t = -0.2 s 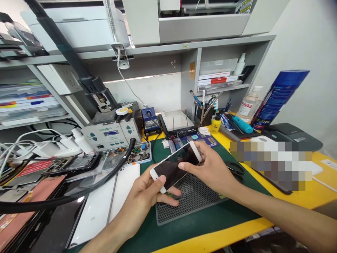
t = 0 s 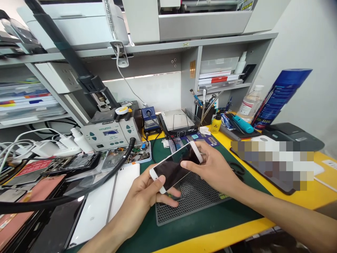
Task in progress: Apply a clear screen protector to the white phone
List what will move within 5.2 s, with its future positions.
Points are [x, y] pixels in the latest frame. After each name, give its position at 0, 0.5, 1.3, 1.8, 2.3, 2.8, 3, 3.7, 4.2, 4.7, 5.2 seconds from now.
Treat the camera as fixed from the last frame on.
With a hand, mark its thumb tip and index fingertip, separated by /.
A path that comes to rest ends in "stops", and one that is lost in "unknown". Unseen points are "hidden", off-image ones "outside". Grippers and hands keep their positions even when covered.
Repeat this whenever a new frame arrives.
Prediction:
white phone with black screen: [176, 167] [176, 167] [171, 174] [171, 174] [172, 175] [174, 174] [173, 175] [181, 170] [179, 171] stops
left hand: [169, 174]/[171, 168] [165, 172]/[171, 170] [169, 173]/[156, 173] [160, 170]/[157, 181] [155, 169]/[159, 185] [151, 167]/[162, 183] [158, 174]/[161, 182] [177, 179]/[176, 173] [172, 178]/[171, 173] [167, 177]/[169, 170] [167, 173]/[167, 167]
right hand: [183, 160]/[187, 152] [186, 160]/[187, 151] [181, 172]/[185, 171] [182, 172]/[185, 166] [184, 173]/[185, 163] [186, 172]/[187, 163] [184, 172]/[187, 164] [174, 171]/[196, 134] [185, 154]/[186, 143] [196, 146]/[186, 142] [191, 162]/[184, 157]

